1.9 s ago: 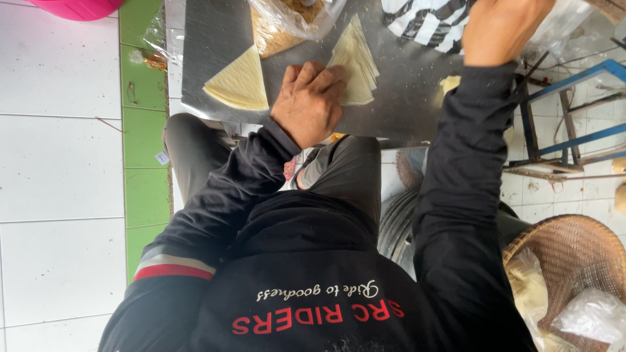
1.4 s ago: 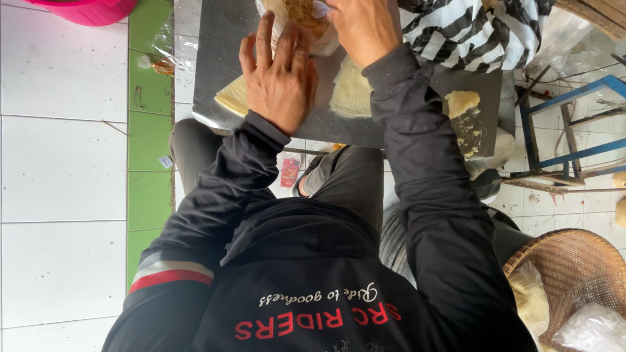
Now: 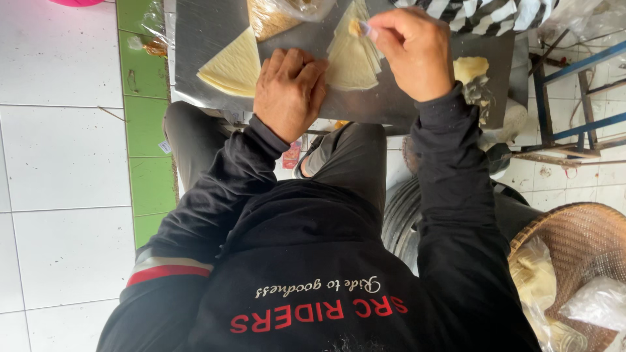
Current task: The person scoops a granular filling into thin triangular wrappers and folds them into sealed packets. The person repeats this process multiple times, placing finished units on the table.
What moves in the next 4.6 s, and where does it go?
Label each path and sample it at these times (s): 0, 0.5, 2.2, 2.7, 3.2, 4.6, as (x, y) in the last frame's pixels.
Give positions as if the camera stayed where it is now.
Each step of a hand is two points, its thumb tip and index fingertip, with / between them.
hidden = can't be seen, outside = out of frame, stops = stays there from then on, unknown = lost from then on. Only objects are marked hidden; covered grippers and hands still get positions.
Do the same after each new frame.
small clear plastic spoon: (365, 28) (355, 71) hidden hidden hidden hidden
left hand: (321, 79)/(324, 65) (331, 91)/(336, 68) (331, 91)/(324, 85) (329, 86)/(325, 82) (331, 79)/(323, 81) (333, 84)/(334, 77)
right hand: (374, 29)/(374, 23) (372, 73)/(363, 63) outside/(370, 2) (374, 84)/(390, 62) (373, 83)/(400, 55) (353, 94)/(366, 50)

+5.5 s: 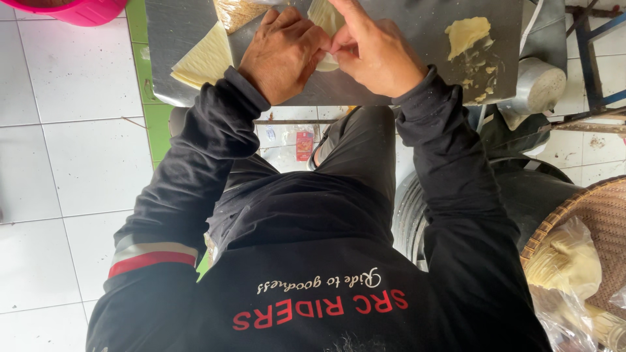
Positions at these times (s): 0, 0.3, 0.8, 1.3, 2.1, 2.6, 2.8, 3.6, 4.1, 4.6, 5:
left hand: (319, 54)/(321, 47) (317, 49)/(320, 46) (316, 49)/(320, 38) (320, 54)/(327, 33) (318, 48)/(322, 44) (321, 50)/(323, 40) (320, 45)/(324, 32) (318, 42)/(322, 34) (317, 39)/(324, 23) (318, 39)/(319, 28) (316, 39)/(326, 29)
right hand: (336, 52)/outside (338, 50)/outside (338, 46)/outside (335, 55)/outside (336, 47)/outside (338, 47)/(325, 9) (337, 51)/(329, 7) (336, 45)/(328, 2) (334, 42)/outside stops

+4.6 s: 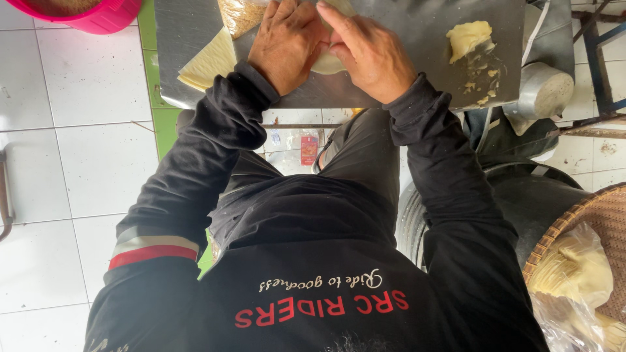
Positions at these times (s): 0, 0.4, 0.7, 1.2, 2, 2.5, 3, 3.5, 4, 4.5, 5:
thin triangular pastry wrapper: (328, 31) hidden hidden hidden hidden hidden (316, 13) outside outside outside hidden
left hand: (319, 45)/(321, 35) (318, 45)/(327, 35) (319, 41)/(324, 31) (318, 35)/(321, 24) (319, 24)/(322, 11) (312, 28)/(316, 11) (309, 52)/(306, 45) (303, 55)/(304, 34) (304, 58)/(303, 39) (301, 63)/(300, 43) (310, 61)/(313, 41)
right hand: (334, 50)/(321, 6) (335, 46)/(325, 6) (338, 42)/(323, 3) (342, 39)/outside (335, 27)/outside (332, 24)/outside (346, 35)/(319, 1) (338, 4)/outside outside outside outside

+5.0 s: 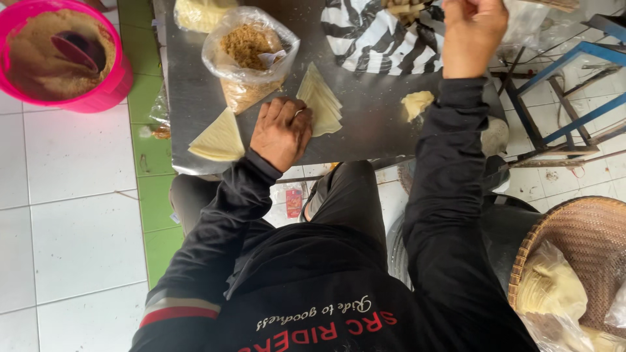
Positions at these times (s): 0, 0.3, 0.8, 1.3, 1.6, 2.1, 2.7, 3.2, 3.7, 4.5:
left hand: (308, 123)/(310, 109) (310, 123)/(311, 111) (238, 214)/(223, 222) outside (149, 227)/(151, 223) (269, 230)/(270, 223) (274, 163)/(272, 163) (264, 113)/(261, 110) (270, 110)/(263, 105) (272, 221)/(270, 209)
right hand: outside outside (339, 201)/(349, 195) (358, 196)/(362, 199) (346, 204)/(364, 191) (349, 191)/(376, 180) (334, 173)/(363, 163) (335, 155)/(355, 151) (353, 138)/(360, 132) unknown

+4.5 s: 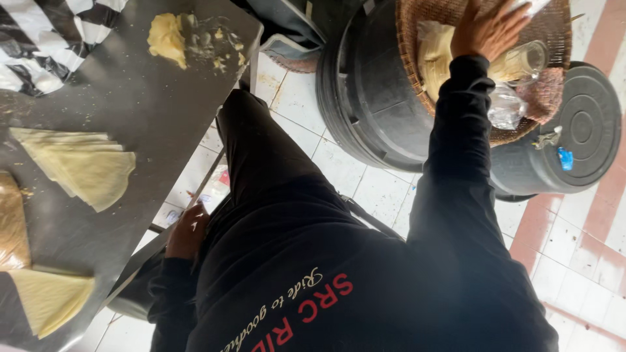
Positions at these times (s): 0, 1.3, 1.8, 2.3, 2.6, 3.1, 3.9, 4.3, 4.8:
small clear plastic spoon: (107, 39) (107, 39) (107, 39) (107, 39) (173, 73) (172, 71) (165, 87) (180, 68) (257, 77)
left hand: (210, 211)/(205, 199) (232, 148)/(236, 134) (231, 153)/(227, 132) (205, 150)/(174, 133) (202, 139)/(146, 118) (211, 134)/(167, 130) (210, 134)/(184, 144) (207, 134)/(176, 132) (244, 156)/(237, 144)

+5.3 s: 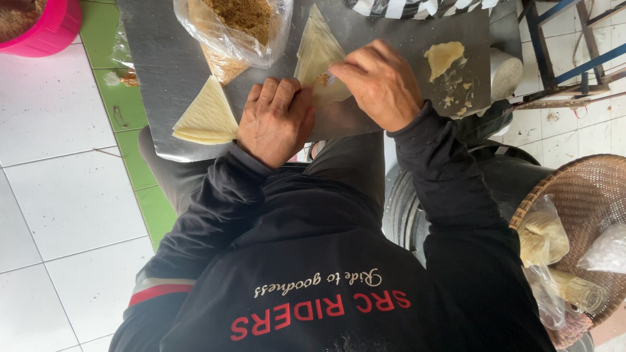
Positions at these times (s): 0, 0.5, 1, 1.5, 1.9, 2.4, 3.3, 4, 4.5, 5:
small clear plastic spoon: (329, 77) (327, 80) (330, 77) (341, 60) (268, 8) hidden hidden hidden hidden hidden
thin triangular pastry wrapper: (318, 61) (318, 61) (318, 61) (318, 61) (318, 61) (320, 71) (322, 74) (318, 69) (320, 67) (320, 60)
left hand: (311, 110)/(308, 87) (311, 113)/(310, 86) (310, 111)/(309, 84) (302, 107)/(304, 89) (305, 105)/(301, 98) (304, 107)/(297, 101) (309, 105)/(306, 95) (311, 111)/(312, 84) (308, 95)/(310, 70) (312, 106)/(320, 82)
right hand: (349, 74)/(333, 65) (349, 81)/(335, 71) (351, 84)/(340, 74) (356, 62)/(349, 49) (288, 6)/outside (353, 95)/(360, 74) (342, 98)/(365, 67) (327, 106)/(337, 70) (325, 109)/(326, 98) (328, 97)/(329, 90)

